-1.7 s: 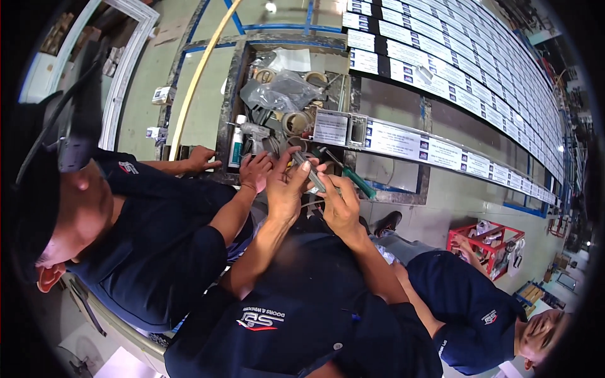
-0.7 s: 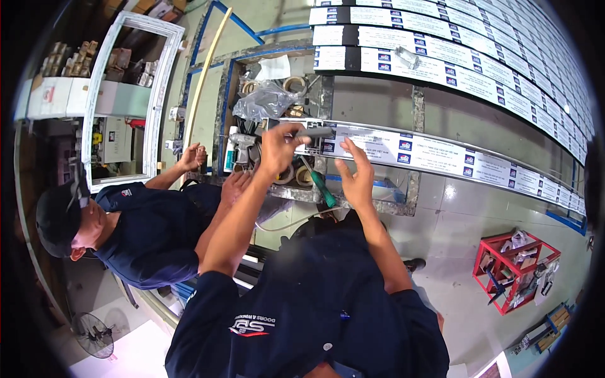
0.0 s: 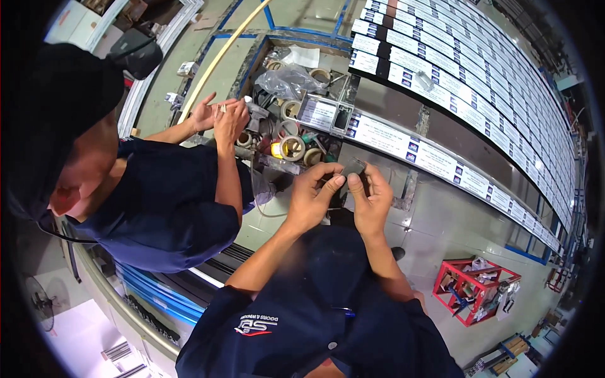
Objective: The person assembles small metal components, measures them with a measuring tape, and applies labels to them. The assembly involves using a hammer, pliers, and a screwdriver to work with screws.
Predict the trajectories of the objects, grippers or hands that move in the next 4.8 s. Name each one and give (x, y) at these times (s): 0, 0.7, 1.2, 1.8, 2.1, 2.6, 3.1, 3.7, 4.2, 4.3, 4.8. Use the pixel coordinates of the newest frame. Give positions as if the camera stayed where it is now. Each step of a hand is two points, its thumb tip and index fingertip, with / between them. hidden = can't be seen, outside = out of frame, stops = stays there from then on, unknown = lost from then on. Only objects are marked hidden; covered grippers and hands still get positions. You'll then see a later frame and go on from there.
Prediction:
bunch of dark gray strips: (348, 172) (399, 172) (403, 161) (376, 166) (392, 159) (405, 162) (388, 150) (412, 154) (410, 146) (408, 147) (413, 150)
left hand: (344, 178)/(342, 168) (399, 183)/(393, 174) (395, 167)/(391, 158) (373, 168)/(375, 163) (389, 165)/(385, 159) (396, 155)/(392, 154) (384, 150)/(381, 148) (411, 152)/(405, 154) (372, 132)/(370, 131) (372, 135)/(372, 132) (386, 149)/(384, 140)
right hand: (351, 176)/(355, 164) (401, 174)/(395, 164) (412, 150)/(402, 147) (386, 153)/(382, 147) (395, 155)/(391, 151) (408, 147)/(406, 147) (403, 144)/(406, 137) (415, 150)/(415, 150) (420, 148)/(421, 147) (417, 150)/(418, 148) (406, 158)/(407, 152)

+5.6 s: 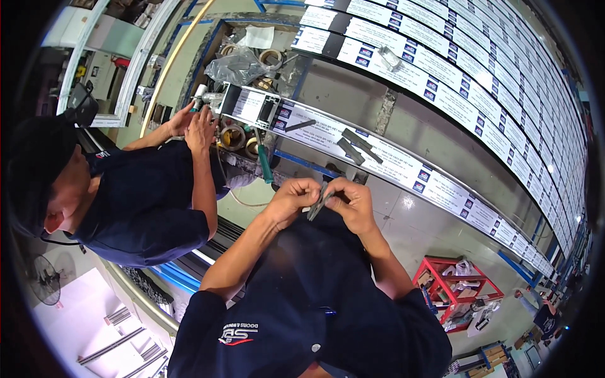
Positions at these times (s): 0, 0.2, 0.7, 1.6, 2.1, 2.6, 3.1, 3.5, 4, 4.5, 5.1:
bunch of dark gray strips: (355, 146) (355, 146) (355, 146) (353, 146) (346, 138) (352, 143) (362, 157) (376, 164) (308, 121) (330, 123) (341, 140)
dark gray strip: (317, 203) (279, 153) (305, 134) stops
left hand: (317, 188)/(316, 192) (288, 145)/(288, 147) (340, 148)/(350, 135) (344, 146)/(344, 142) (351, 146)/(347, 144) (358, 145)/(362, 151) (367, 154)/(368, 157) (379, 169)/(375, 178) (311, 124)/(317, 130) (329, 125)/(332, 133) (339, 147)/(335, 147)
right hand: (326, 198)/(327, 193) (371, 167)/(371, 164) (392, 160)/(404, 151) (366, 153)/(372, 146) (358, 142)/(360, 137) (364, 150)/(360, 146) (377, 159)/(374, 153) (376, 177)/(377, 170) (402, 172)/(401, 170) (381, 151)/(389, 147) (346, 139)/(347, 138)

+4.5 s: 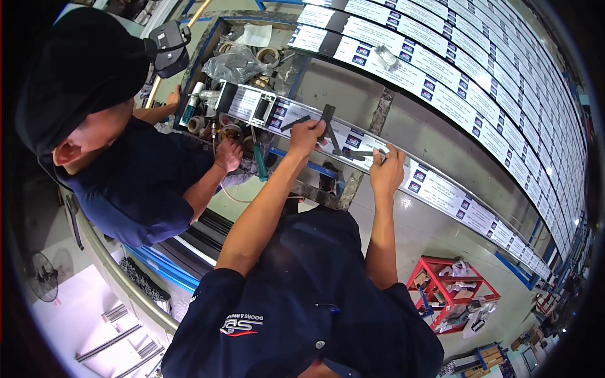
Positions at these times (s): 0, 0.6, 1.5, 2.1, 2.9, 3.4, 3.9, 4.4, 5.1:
bunch of dark gray strips: (325, 121) (335, 140) (334, 169) (311, 153) (314, 132) (315, 134) (303, 120) (330, 169) (303, 230)
left hand: (325, 124)/(328, 131) (334, 146)/(330, 146) (341, 158)/(335, 167) (299, 132)/(307, 139) (310, 133)/(314, 124) (311, 138)/(313, 131) (297, 123)/(299, 119) (336, 164)/(337, 161) (308, 217)/(312, 224)
right hand: (377, 150)/(385, 147) (341, 137)/(342, 136) (342, 164)/(346, 164) (368, 158)/(365, 157) (367, 162)/(367, 149) (368, 155)/(369, 149) (385, 173)/(384, 165) (341, 186)/(345, 178) (335, 216)/(329, 205)

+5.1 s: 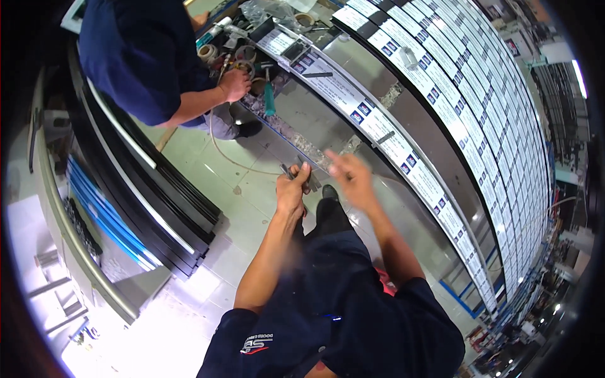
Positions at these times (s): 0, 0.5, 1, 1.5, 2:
bunch of dark gray strips: (297, 176) (327, 199) (318, 209) (297, 198) (290, 184)
left hand: (307, 164)/(307, 172) (333, 191)/(337, 193) (322, 203)/(325, 204) (301, 197)/(297, 197) (294, 184)/(291, 185)
right hand: (337, 167)/(334, 155) (399, 143)/(403, 139) (334, 193)/(328, 194) (343, 177)/(341, 176) (342, 92)/(344, 88)

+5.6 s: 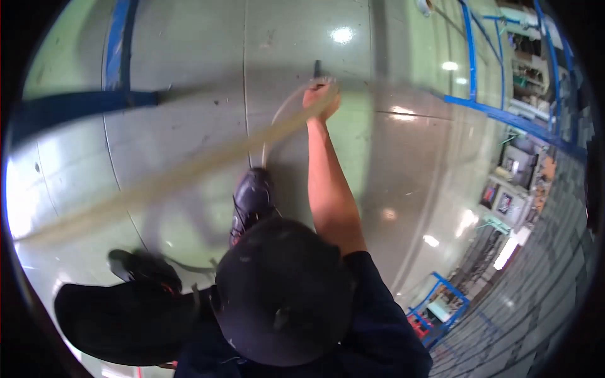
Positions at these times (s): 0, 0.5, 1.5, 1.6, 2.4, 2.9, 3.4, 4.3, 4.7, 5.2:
dark gray strip: (318, 70) (313, 147) hidden hidden hidden hidden hidden hidden hidden hidden
right hand: (310, 81)/(316, 84) (304, 161)/(305, 157) unknown

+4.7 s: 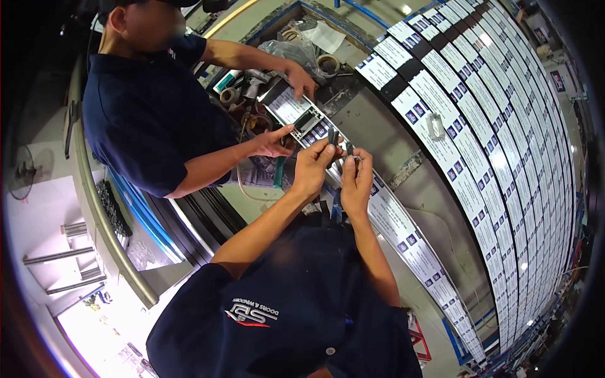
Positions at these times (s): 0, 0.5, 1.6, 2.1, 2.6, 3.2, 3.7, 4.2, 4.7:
bunch of dark gray strips: (339, 146) (350, 146) (333, 159) (328, 173) (325, 167) (330, 172) (333, 193) (333, 190) (335, 171)
left hand: (332, 145)/(341, 141) (349, 153)/(354, 144) (335, 168)/(339, 151) (325, 163)/(326, 149) (328, 156)/(326, 140) (320, 152)/(315, 140) (316, 193)/(324, 183) (315, 193)/(322, 184) (307, 171)/(309, 164)
right hand: (347, 158)/(349, 154) (357, 155)/(361, 149) (335, 173)/(341, 163) (322, 200)/(329, 175) (327, 191)/(337, 172) (334, 182)/(339, 171) (335, 197)/(336, 187) (329, 197)/(326, 178) (349, 158)/(339, 165)

